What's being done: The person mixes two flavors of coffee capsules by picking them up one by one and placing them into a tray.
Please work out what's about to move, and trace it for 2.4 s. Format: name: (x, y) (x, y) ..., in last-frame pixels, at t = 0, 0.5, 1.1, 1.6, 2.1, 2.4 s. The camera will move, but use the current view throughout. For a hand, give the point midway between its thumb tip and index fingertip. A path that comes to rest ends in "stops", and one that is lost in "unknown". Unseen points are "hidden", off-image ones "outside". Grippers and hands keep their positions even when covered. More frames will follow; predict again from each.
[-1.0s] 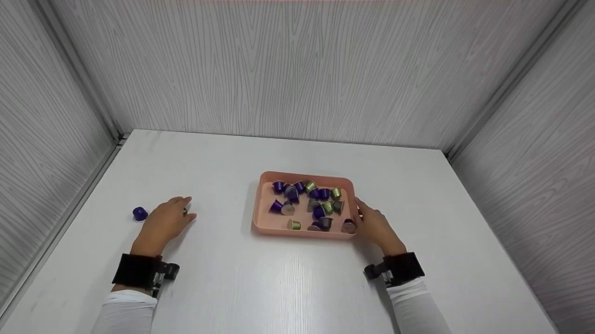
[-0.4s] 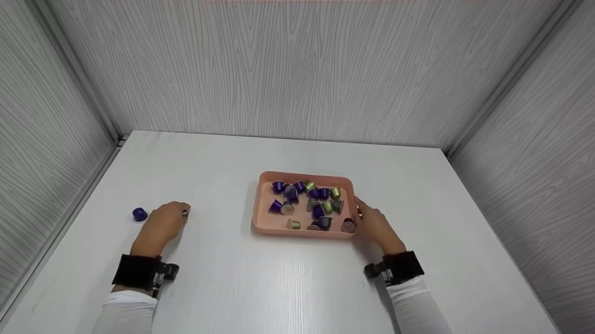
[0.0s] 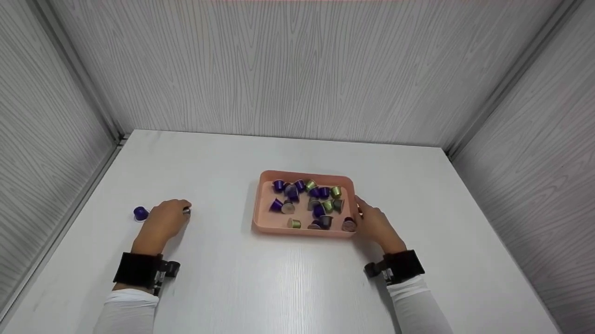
dark gray coffee capsule: (186, 210) (197, 204) (223, 194) (248, 190) (268, 186) (274, 185)
left hand: (186, 206) (197, 200) (222, 190) (248, 184) (267, 183) (276, 180)

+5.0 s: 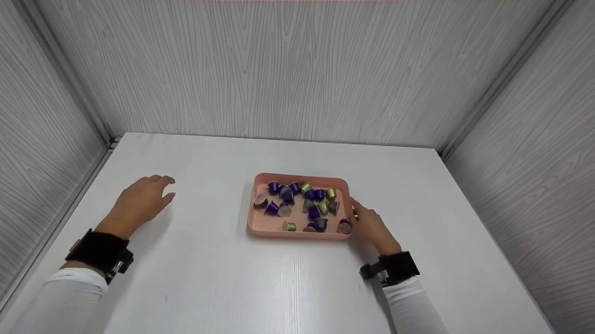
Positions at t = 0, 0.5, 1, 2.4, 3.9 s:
purple coffee capsule: hidden hidden hidden (167, 198) (259, 188)
left hand: (170, 184) (155, 187) (150, 199) (167, 196) (260, 185)

